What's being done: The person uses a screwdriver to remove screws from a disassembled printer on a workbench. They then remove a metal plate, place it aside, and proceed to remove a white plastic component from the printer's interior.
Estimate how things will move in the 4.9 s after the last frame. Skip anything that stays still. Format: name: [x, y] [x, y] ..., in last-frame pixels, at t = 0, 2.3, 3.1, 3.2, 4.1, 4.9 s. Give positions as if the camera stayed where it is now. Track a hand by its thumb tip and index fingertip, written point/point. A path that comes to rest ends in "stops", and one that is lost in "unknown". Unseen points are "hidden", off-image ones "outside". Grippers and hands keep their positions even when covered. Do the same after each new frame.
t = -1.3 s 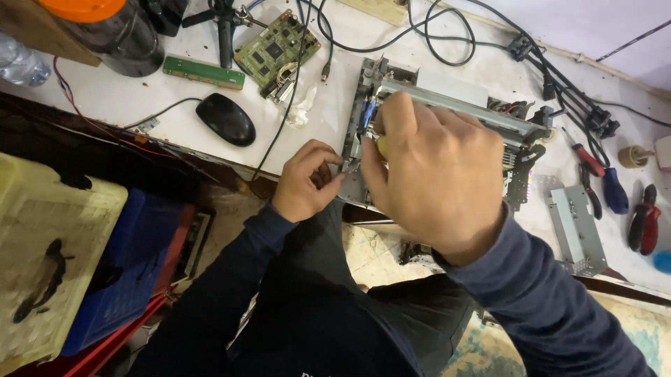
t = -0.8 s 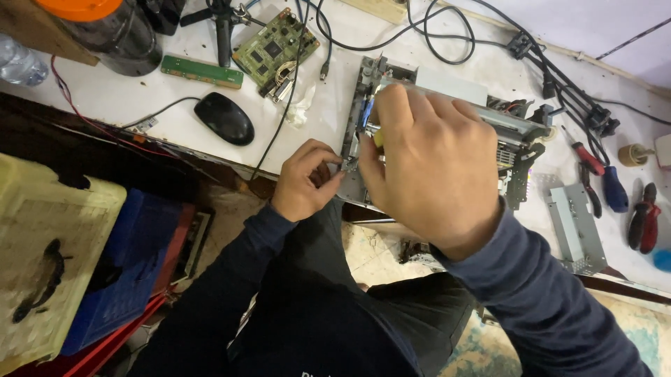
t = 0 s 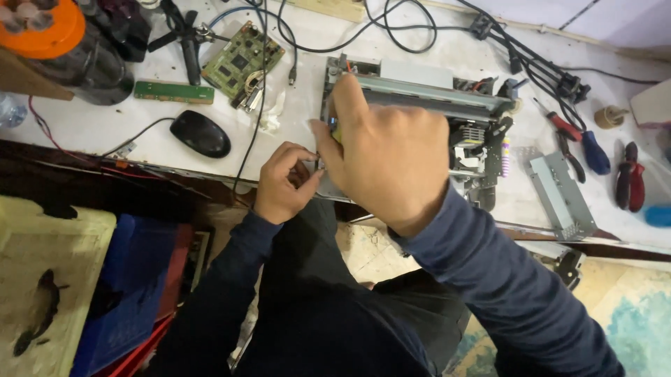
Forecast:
yellow-handled screwdriver: [337, 134] hidden [623, 207] [618, 203] [613, 209] [613, 209]
grey metal plate: [562, 195] [562, 195] [562, 195] [562, 195] [561, 190] [575, 145]
left hand: [320, 169]/[316, 162] [310, 164]/[307, 145] [305, 159]/[302, 141] [304, 159]/[302, 141] [315, 162]/[310, 147] [312, 165]/[307, 149]

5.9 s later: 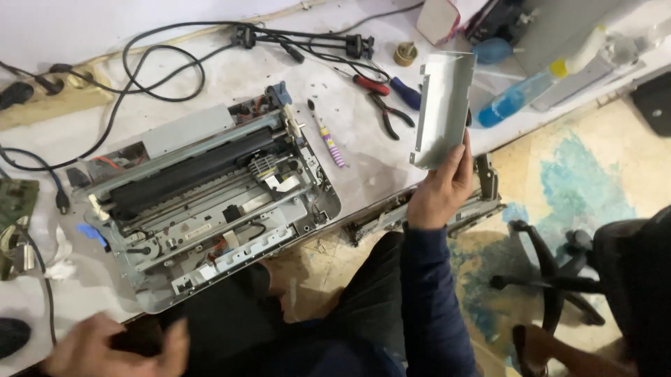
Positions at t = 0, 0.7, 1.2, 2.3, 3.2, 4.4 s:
grey metal plate: [443, 110] [431, 134] [432, 147] stops
striped toothbrush: [327, 136] [327, 136] [324, 127] [401, 77] stops
disassembled printer: [201, 201] [201, 201] [201, 201] [201, 201] [169, 216] [184, 203]
left hand: [182, 316]/[137, 318] [273, 302]/[245, 281] [239, 333]/[215, 312] [101, 336]/[78, 309] [48, 364]/[53, 313] [114, 365]/[36, 326]
right hand: [456, 150]/[466, 132] [439, 151]/[458, 135] [330, 145]/[340, 153] [363, 191]/[362, 178] [289, 266]/[295, 216] [432, 196]/[423, 190]

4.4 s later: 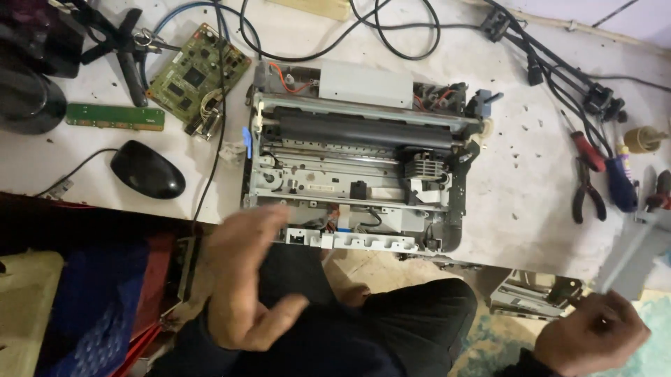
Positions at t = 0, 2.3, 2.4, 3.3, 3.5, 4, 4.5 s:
grey metal plate: [635, 254] hidden hidden [515, 202] [442, 207] [421, 221] [379, 269]
left hand: [302, 293]/[269, 220] [320, 264]/[304, 193] [316, 267]/[304, 200] [308, 312]/[273, 259] [346, 331]/[319, 274] [357, 324]/[332, 273] [341, 301]/[323, 234]

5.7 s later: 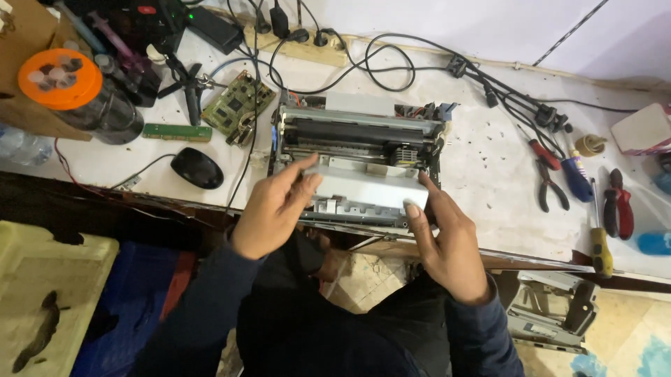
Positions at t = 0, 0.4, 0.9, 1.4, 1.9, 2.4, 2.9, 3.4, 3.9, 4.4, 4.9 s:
grey metal plate: [367, 190] [356, 190] [353, 197] [352, 200] [353, 204] [351, 204] [350, 203] [361, 219] [359, 211] [355, 201] [356, 201]
left hand: [316, 184]/[316, 165] [307, 173]/[309, 189] [309, 181]/[306, 199] [307, 186]/[307, 197] [306, 188]/[308, 201] [303, 189]/[310, 186] [304, 207]/[304, 189] [302, 198]/[303, 191] [304, 192]/[307, 191] [306, 185]/[312, 181] [306, 182]/[316, 186]
right hand: [413, 205]/[419, 174] [403, 199]/[403, 203] [398, 202]/[399, 209] [395, 203]/[397, 206] [403, 198]/[396, 210] [401, 200]/[397, 206] [405, 204]/[400, 200] [430, 232]/[425, 232] [423, 222]/[416, 221] [409, 200]/[404, 207] [409, 200]/[405, 206]

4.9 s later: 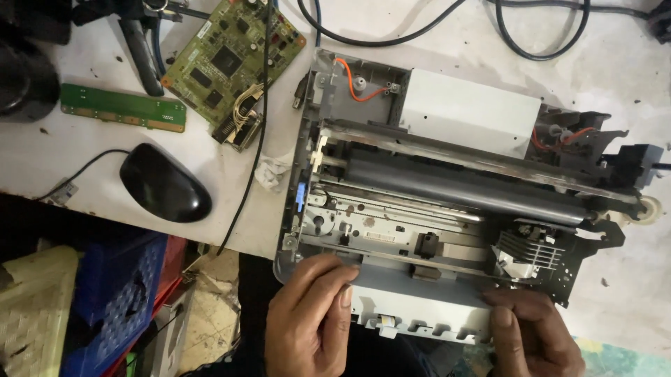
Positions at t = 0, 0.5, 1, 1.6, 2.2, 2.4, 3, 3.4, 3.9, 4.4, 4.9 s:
grey metal plate: [419, 306] [421, 306] [420, 305] [426, 286] [426, 290] [423, 291] [414, 306] [416, 304] [414, 312] [411, 316] [424, 327]
left hand: [345, 291]/[358, 273] [344, 289]/[358, 266] [345, 296]/[361, 258] [358, 296]/[369, 259] [356, 298]/[366, 264] [344, 296]/[365, 266] [339, 307]/[357, 285] [340, 308]/[355, 280] [345, 303]/[359, 283] [316, 291]/[326, 262] unknown
right hand: [503, 306]/[489, 302] [504, 310]/[491, 307] [488, 334]/[492, 302] [499, 318]/[501, 282] [512, 318]/[501, 283] [503, 317]/[499, 287] [491, 322]/[485, 302] [496, 319]/[485, 302] [503, 321]/[490, 299] [621, 369]/[598, 339] outside

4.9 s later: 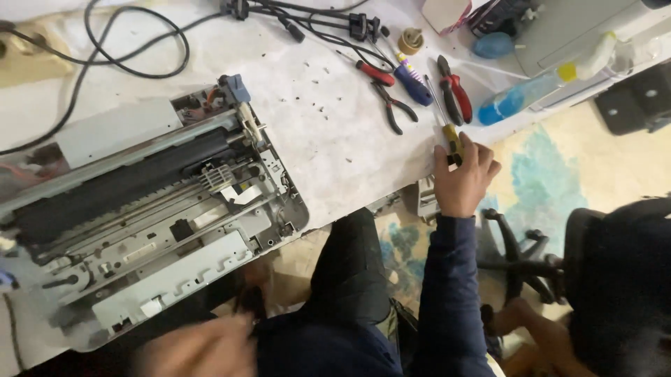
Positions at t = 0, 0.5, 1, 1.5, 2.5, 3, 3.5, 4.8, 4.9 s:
yellow-handled screwdriver: [449, 130] [489, 149] [477, 209] [474, 262] [422, 308] [385, 302] [433, 246] [248, 305] [246, 307]
grey metal plate: [173, 281] [173, 281] [173, 281] [173, 281] [173, 281] [173, 281] [173, 281] [186, 288] [187, 288]
small screw: hidden hidden hidden hidden [317, 310] [273, 360] [296, 216] [177, 338] [180, 336]
right hand: [442, 149]/[465, 136] [495, 168]/[498, 163] [494, 231]/[481, 221] [507, 277]/[508, 259] [450, 323]/[459, 313] [412, 305]/[420, 286] [502, 270]/[473, 234] [276, 295]/[261, 272] [276, 305]/[251, 288]

